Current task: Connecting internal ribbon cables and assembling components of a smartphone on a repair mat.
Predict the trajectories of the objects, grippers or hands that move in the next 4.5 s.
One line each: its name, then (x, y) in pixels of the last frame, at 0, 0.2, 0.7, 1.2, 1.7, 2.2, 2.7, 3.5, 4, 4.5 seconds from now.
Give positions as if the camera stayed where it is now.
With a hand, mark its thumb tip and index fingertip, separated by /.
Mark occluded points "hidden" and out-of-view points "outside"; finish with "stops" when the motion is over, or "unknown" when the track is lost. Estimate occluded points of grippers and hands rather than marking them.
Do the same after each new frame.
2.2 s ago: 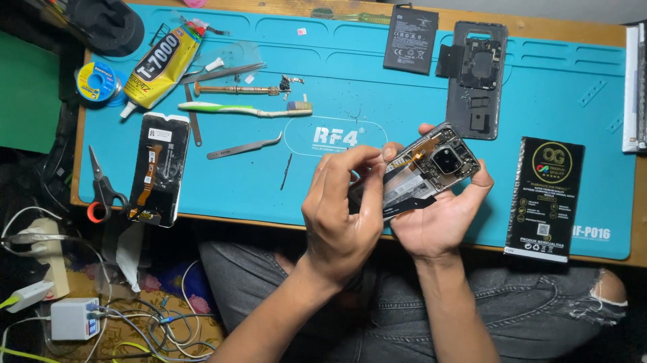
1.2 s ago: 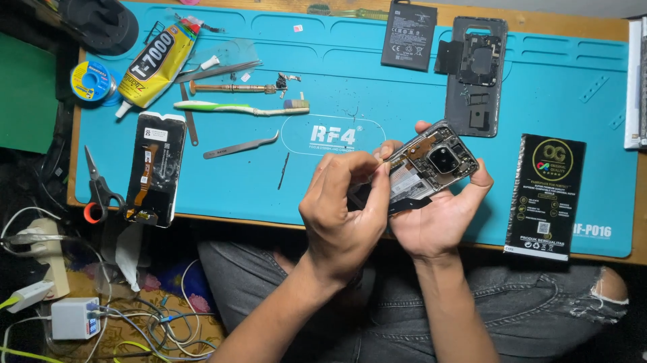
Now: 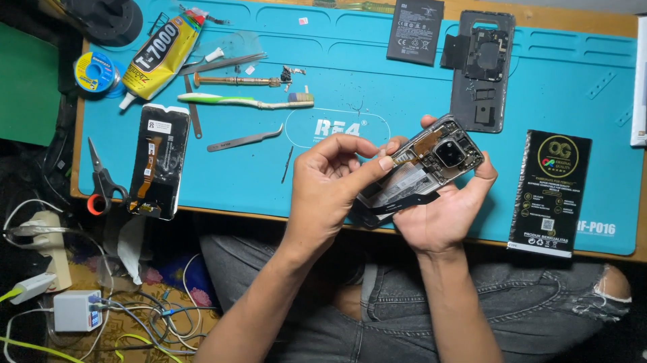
right hand: (480, 151)/(426, 121) (480, 151)/(428, 119) (482, 154)/(425, 120) (483, 154)/(424, 120) (481, 150)/(427, 118) (479, 149)/(422, 119) (474, 149)/(424, 119) (476, 150)/(410, 126) stops

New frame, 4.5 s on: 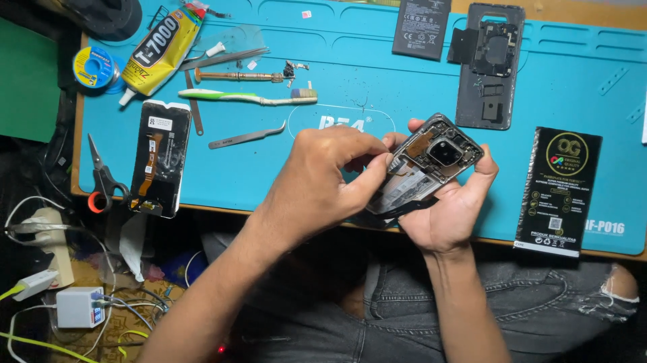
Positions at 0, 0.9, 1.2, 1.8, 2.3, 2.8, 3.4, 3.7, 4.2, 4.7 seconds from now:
opened smartphone with exposed internals: (417, 168) (417, 167) (415, 168) (414, 169) (415, 167) (417, 168) (414, 168) (412, 167) (405, 168) (384, 176)
left hand: (380, 165)/(387, 151) (376, 165)/(384, 160) (378, 162)/(378, 162) (384, 192)/(391, 156) (384, 187)/(394, 153) (384, 185)/(395, 155) (383, 186)/(388, 151) (383, 183)/(389, 153) (372, 181)/(370, 146) (361, 186)/(353, 155)
right hand: (483, 146)/(416, 122) (479, 145)/(421, 118) (482, 145)/(414, 122) (474, 141)/(432, 116) (472, 141)/(428, 116) (472, 141)/(427, 118) (474, 141)/(426, 115) (474, 140)/(424, 116) (474, 144)/(420, 115) (407, 170)/(435, 120)

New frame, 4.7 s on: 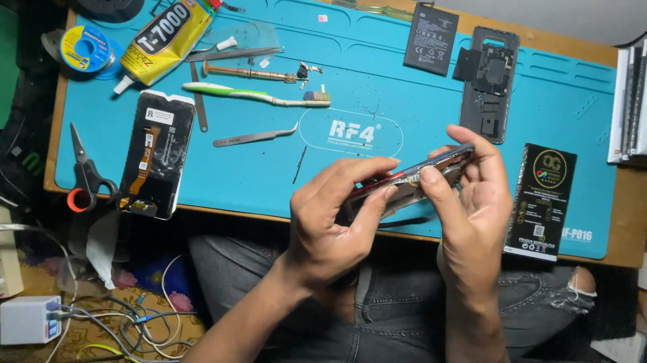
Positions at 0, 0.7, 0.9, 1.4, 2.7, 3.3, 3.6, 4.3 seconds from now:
opened smartphone with exposed internals: (409, 183) (400, 195) (402, 195) (402, 193) (404, 166) (401, 167) (401, 167) (418, 157)
left hand: (389, 193)/(391, 161) (376, 198)/(380, 185) (380, 199)/(382, 183) (383, 196)/(384, 180) (385, 167)/(387, 157) (382, 165)/(383, 157) (383, 166)/(384, 160) (390, 177)/(391, 158)
right hand: (427, 177)/(453, 130) (411, 200)/(451, 157) (412, 200)/(452, 159) (412, 197)/(454, 161) (414, 168)/(452, 133) (414, 169)/(449, 134) (416, 168)/(450, 136) (412, 177)/(443, 116)

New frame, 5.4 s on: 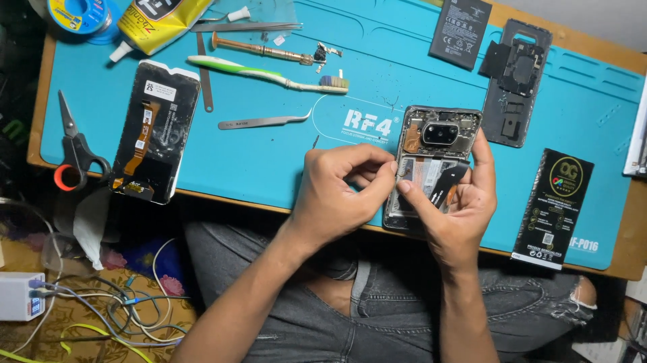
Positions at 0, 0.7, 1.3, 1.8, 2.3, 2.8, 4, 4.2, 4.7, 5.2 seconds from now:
opened smartphone with exposed internals: (432, 171) (426, 174) (426, 173) (426, 174) (427, 174) (425, 176) (429, 181) (422, 182) (421, 184) (413, 181)
left hand: (388, 171)/(395, 167) (393, 182)/(401, 176) (394, 180)/(401, 176) (394, 182)/(402, 177) (394, 182)/(402, 174) (392, 185)/(403, 178) (397, 178)/(409, 140) (410, 193)/(417, 98) (406, 198)/(420, 101) (396, 195)/(420, 100)
right hand: (405, 190)/(471, 128) (417, 187)/(444, 126) (417, 184)/(446, 123) (417, 184)/(447, 122) (417, 184)/(449, 124) (416, 184)/(448, 123) (432, 185)/(449, 116) (429, 187)/(414, 110) (427, 189)/(424, 111) (424, 187)/(426, 110)

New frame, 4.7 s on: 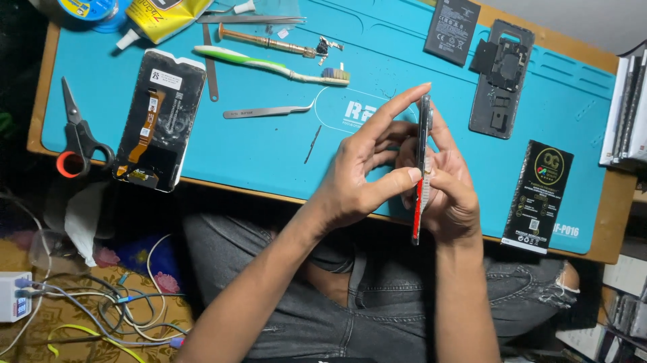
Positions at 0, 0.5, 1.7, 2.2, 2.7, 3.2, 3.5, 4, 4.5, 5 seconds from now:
opened smartphone with exposed internals: (422, 169) (414, 167) (413, 174) (429, 158) (431, 157) (431, 159) (433, 155) (437, 154) (437, 155) (445, 158)
left hand: (409, 182)/(422, 89) (400, 179)/(422, 88) (411, 185)/(424, 90) (401, 153)/(412, 137) (404, 152)/(413, 147) (400, 150)/(407, 149) (403, 148)/(415, 144) (411, 154)/(422, 138) (402, 150)/(413, 148) (411, 151)/(420, 153)
right hand: (427, 175)/(421, 103) (424, 174)/(423, 102) (419, 173)/(429, 103) (424, 161)/(480, 102) (418, 164)/(489, 110) (413, 160)/(496, 102) (421, 158)/(498, 104) (423, 153)/(499, 104) (423, 159)/(487, 94) (422, 162)/(491, 97)

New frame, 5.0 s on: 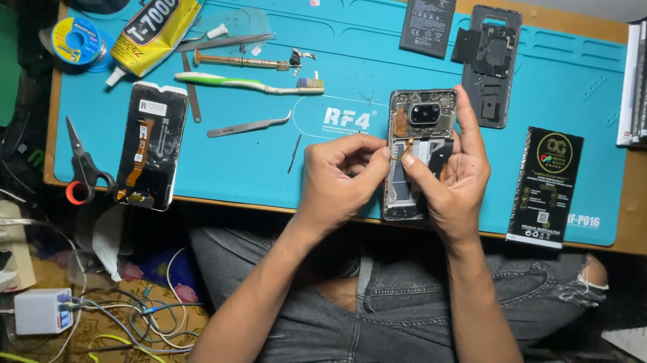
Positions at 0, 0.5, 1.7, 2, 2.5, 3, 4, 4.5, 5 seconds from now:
left hand: (382, 151)/(391, 152) (394, 154)/(402, 150) (391, 153)/(399, 145) (392, 154)/(397, 154) (387, 162)/(395, 162) (387, 164)/(395, 164) (388, 166)/(395, 171) (389, 166)/(396, 171) (384, 162)/(389, 135)
right hand: (399, 160)/(460, 90) (416, 161)/(471, 88) (415, 168)/(472, 99) (413, 163)/(463, 94) (411, 168)/(451, 94) (414, 166)/(451, 94) (414, 170)/(452, 90) (416, 168)/(455, 92) (408, 159)/(470, 95)

